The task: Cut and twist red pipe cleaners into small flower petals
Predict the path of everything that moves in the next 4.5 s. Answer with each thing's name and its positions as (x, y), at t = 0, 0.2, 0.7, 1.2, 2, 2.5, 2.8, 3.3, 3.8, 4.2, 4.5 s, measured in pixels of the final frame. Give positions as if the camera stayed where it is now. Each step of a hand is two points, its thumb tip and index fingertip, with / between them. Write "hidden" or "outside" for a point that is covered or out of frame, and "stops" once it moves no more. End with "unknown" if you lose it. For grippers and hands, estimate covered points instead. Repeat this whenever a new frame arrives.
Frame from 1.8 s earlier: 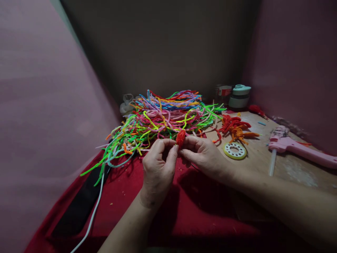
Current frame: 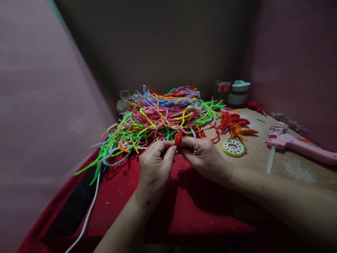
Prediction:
red pipe cleaner petal: (179, 139) (178, 139) (179, 139) (180, 141) (177, 141) (173, 141) (173, 141) (174, 146) (176, 145) (181, 140) (191, 119)
left hand: (175, 148)/(177, 148) (175, 148)/(176, 149) (175, 147)/(176, 148) (176, 148)/(177, 149) (176, 147)/(175, 150) (177, 144)/(177, 148) (177, 144)/(177, 148) (175, 144)/(173, 150) (177, 146)/(179, 147) (180, 138)/(181, 145) (183, 127)/(181, 137)
right hand: (180, 150)/(177, 155) (180, 150)/(177, 155) (182, 151)/(178, 155) (183, 150)/(182, 157) (175, 152)/(176, 156) (177, 151)/(181, 153) (177, 151)/(179, 159) (177, 153)/(179, 162) (177, 153)/(181, 164) (176, 149)/(181, 158) (187, 121)/(182, 129)

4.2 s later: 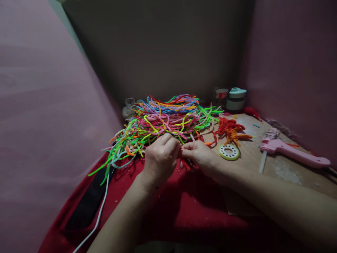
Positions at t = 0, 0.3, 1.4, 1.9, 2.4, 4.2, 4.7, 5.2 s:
red pipe cleaner petal: (181, 146) (189, 127) (188, 134) (220, 112) (227, 117) hidden hidden hidden
left hand: (179, 144)/(181, 150) (182, 134)/(181, 143) (187, 148)/(182, 154) (209, 118)/(207, 123) (224, 119)/(222, 125) (150, 126)/(153, 125) (140, 126)/(138, 122) unknown
right hand: (176, 154)/(180, 162) (185, 130)/(182, 136) (185, 133)/(184, 138) (176, 167)/(176, 169) (179, 183)/(175, 181) unknown

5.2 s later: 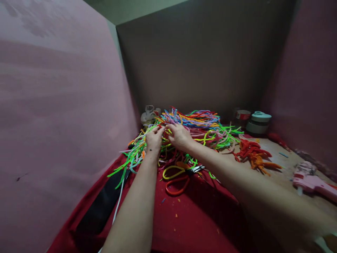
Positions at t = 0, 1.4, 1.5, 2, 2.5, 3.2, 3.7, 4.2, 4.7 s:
long red pipe cleaner: (164, 126) (221, 137) (219, 140) (212, 141) (216, 147) (206, 139) (206, 141) (209, 146) (214, 148)
right hand: (169, 134)/(166, 129) (226, 130)/(223, 129) (228, 134)/(226, 133) (236, 135)/(233, 135) (264, 138)/(270, 116) (210, 141)/(211, 150) (212, 150)/(211, 156) (214, 148)/(212, 149) (219, 149)/(218, 150)

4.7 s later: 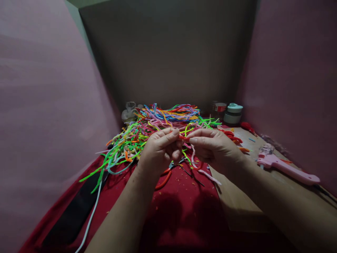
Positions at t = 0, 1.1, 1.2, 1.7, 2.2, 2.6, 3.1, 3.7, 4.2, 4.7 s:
long red pipe cleaner: (185, 139) (207, 168) (208, 165) (208, 160) (207, 163) (207, 163) (206, 164) (206, 164) (204, 163) (202, 165)
scissors with red and yellow handles: (168, 169) (169, 169) (167, 165) (168, 156) (169, 154) (170, 154) (170, 155) (168, 151) (169, 165) (171, 167)
left hand: (180, 132)/(179, 140) (164, 170)/(165, 169) (162, 169)/(164, 167) (164, 167)/(169, 157) (162, 161)/(168, 150) (163, 161)/(168, 150) (163, 162)/(169, 152) (163, 161)/(167, 150) (166, 169)/(172, 166) (168, 170)/(174, 167)
right hand: (189, 140)/(189, 140) (190, 145)/(192, 145) (191, 143)/(194, 143) (193, 137)/(195, 137) (190, 141)/(191, 141) (190, 143)/(191, 143) (189, 143)/(192, 144) (189, 141)/(195, 143) (192, 136)/(201, 139) (191, 140)/(202, 143)

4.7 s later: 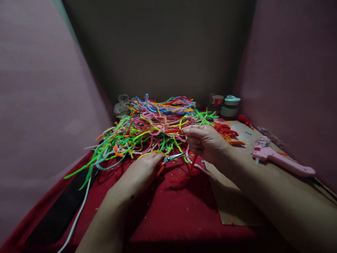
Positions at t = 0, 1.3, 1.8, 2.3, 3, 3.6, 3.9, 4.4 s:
long red pipe cleaner: (195, 159) (188, 173) (187, 177) (189, 169) (196, 155) stops
scissors with red and yellow handles: (164, 162) (161, 166) (161, 166) (161, 166) (157, 158) (163, 148) stops
left hand: (161, 165)/(168, 161) (166, 146)/(161, 156) (166, 149)/(162, 155) (159, 152)/(157, 155) (150, 162)/(151, 159) (152, 159)/(154, 150) stops
right hand: (184, 132)/(195, 135) (169, 157)/(171, 157) (170, 159)/(170, 156) (176, 148)/(177, 146) (187, 135)/(189, 135) (186, 134)/(189, 135) (185, 136)/(187, 135) (186, 136)/(190, 137)

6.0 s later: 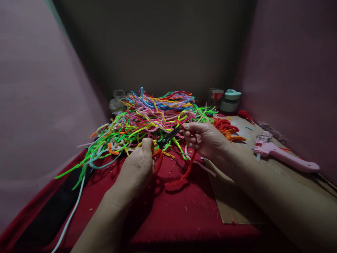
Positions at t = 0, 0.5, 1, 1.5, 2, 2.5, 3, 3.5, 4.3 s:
long red pipe cleaner: (194, 155) (193, 155) (193, 157) (186, 166) (176, 187) (183, 186) (154, 150) (146, 145) (141, 132)
scissors with red and yellow handles: hidden (160, 145) (159, 145) (163, 159) (154, 165) stops
right hand: (184, 128)/(190, 130) (184, 129)/(188, 131) (183, 131)/(189, 133) (175, 135)/(183, 137) (163, 150)/(176, 157) (164, 154)/(159, 160) (161, 160)/(155, 167) (164, 159)/(157, 164) (163, 154)/(163, 164)

